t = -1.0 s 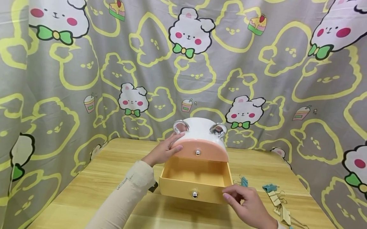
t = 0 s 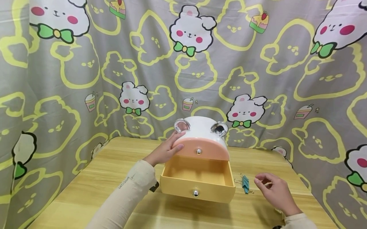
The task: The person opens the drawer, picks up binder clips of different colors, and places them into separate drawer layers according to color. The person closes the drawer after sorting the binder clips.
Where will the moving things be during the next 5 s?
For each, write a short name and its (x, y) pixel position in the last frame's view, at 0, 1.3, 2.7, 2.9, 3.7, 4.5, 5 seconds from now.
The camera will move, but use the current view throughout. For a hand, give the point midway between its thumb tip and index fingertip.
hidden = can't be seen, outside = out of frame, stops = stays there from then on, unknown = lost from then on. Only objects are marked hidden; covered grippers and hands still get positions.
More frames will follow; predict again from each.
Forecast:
large yellow binder clip: hidden hidden (275, 194) (275, 195) (275, 193) (270, 187) (265, 181)
right hand: (256, 180) (272, 193) (274, 195) (276, 194) (274, 193) (268, 188) (263, 181)

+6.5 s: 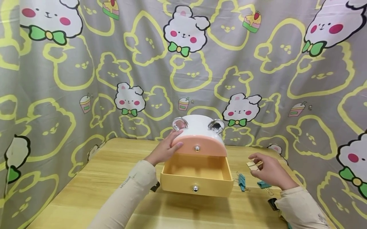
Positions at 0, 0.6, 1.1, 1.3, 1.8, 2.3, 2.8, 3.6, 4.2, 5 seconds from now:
large yellow binder clip: (253, 165) (248, 164) (244, 161) (242, 160) (238, 159) (231, 158) (226, 158) (220, 161) (217, 171) (211, 177)
right hand: (251, 167) (246, 164) (242, 162) (241, 161) (236, 159) (229, 159) (224, 159) (218, 163) (219, 162) (230, 161)

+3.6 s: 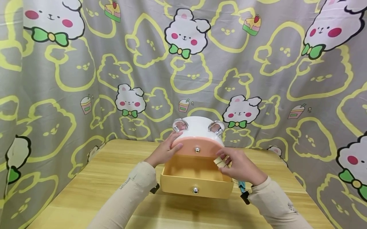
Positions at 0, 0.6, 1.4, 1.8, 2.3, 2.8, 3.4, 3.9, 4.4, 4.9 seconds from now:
large yellow binder clip: (220, 162) (217, 173) (211, 179) stops
right hand: (219, 164) (219, 164) (230, 163) (239, 166) (250, 171) (260, 175) (272, 188) (275, 200) (276, 207) (275, 211)

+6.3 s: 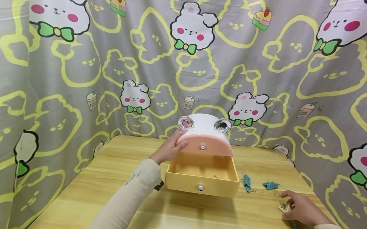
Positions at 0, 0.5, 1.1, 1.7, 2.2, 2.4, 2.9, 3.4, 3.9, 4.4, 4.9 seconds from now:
large yellow binder clip: (287, 208) (284, 203) (278, 194) (274, 188) (271, 183) (269, 180) (266, 175) (261, 171) (257, 168) (254, 166) (249, 164)
right hand: (281, 209) (277, 203) (272, 194) (269, 188) (265, 184) (264, 182) (260, 177) (257, 173) (252, 170) (249, 167) (245, 164)

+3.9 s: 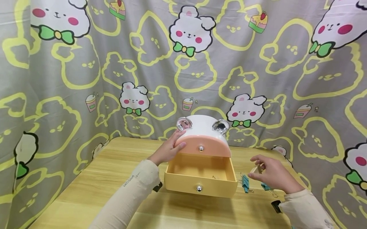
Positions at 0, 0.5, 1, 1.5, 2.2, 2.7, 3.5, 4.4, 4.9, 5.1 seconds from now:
large yellow binder clip: (255, 169) (251, 166) (247, 164) (241, 161) (231, 159) (224, 158) (218, 157) (196, 173) stops
right hand: (250, 170) (247, 167) (243, 165) (236, 162) (227, 161) (220, 160) (215, 160) (228, 155) (247, 159) (254, 163)

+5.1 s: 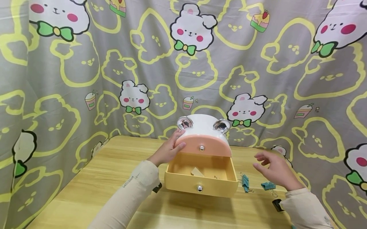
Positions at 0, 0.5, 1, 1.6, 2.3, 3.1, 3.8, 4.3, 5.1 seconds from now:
small yellow binder clip: hidden (280, 209) (280, 209) (279, 204) (278, 199) (269, 180) (257, 169) (250, 162) (237, 158)
right hand: (255, 162) (269, 178) (273, 200) (275, 209) (277, 203) (266, 182) (254, 170) (247, 164) (236, 159)

